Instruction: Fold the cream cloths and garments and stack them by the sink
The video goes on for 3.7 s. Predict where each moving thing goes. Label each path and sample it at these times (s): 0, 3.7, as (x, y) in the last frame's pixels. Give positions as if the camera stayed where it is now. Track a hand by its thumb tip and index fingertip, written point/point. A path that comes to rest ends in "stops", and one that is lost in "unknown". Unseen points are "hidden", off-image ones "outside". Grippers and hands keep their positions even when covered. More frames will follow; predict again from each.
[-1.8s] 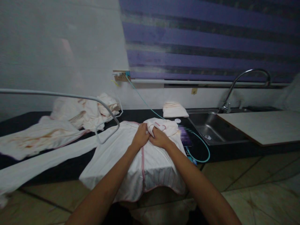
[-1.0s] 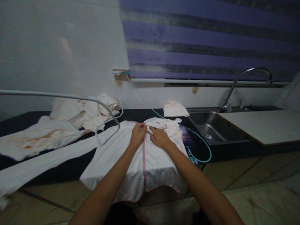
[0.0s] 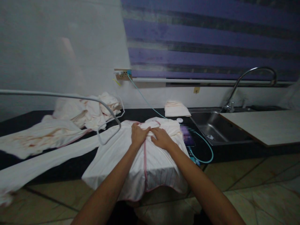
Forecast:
left hand: (149, 128)/(141, 125) (78, 155)/(81, 147)
right hand: (152, 138)/(148, 130) (160, 131)/(162, 126)

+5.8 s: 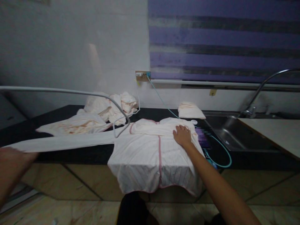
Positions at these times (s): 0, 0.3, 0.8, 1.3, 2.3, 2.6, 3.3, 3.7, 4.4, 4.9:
right hand: (175, 131)/(177, 128) (175, 131)/(176, 128) (174, 131)/(176, 127) (174, 131)/(176, 127) (188, 125)/(186, 120) (173, 127)/(170, 125) (171, 127)/(169, 130) (172, 128)/(170, 131) (170, 130)/(169, 131) (168, 132)/(168, 129)

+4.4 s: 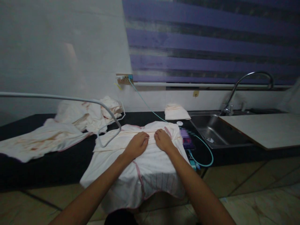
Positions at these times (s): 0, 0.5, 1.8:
left hand: (147, 139)/(149, 139) (115, 148)/(116, 140) (116, 144)/(118, 137)

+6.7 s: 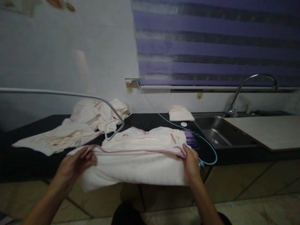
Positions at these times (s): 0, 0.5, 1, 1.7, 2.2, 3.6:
cream long-sleeved garment with pink trim: (140, 157) (141, 149) (141, 151) (138, 159) (136, 160) (145, 164)
left hand: (90, 148)/(92, 150) (115, 125)/(117, 126) (124, 141)/(123, 137) (107, 181)/(106, 169) unknown

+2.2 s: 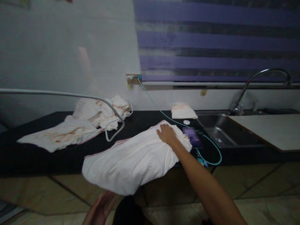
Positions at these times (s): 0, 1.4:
cream long-sleeved garment with pink trim: (137, 157) (147, 163)
right hand: (158, 130)/(160, 126) (154, 142)/(153, 135)

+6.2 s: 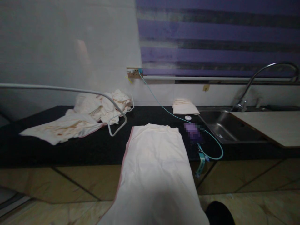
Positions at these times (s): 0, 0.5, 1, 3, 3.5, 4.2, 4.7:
cream long-sleeved garment with pink trim: hidden hidden (155, 148) (155, 159) (157, 179) (157, 147) (155, 152)

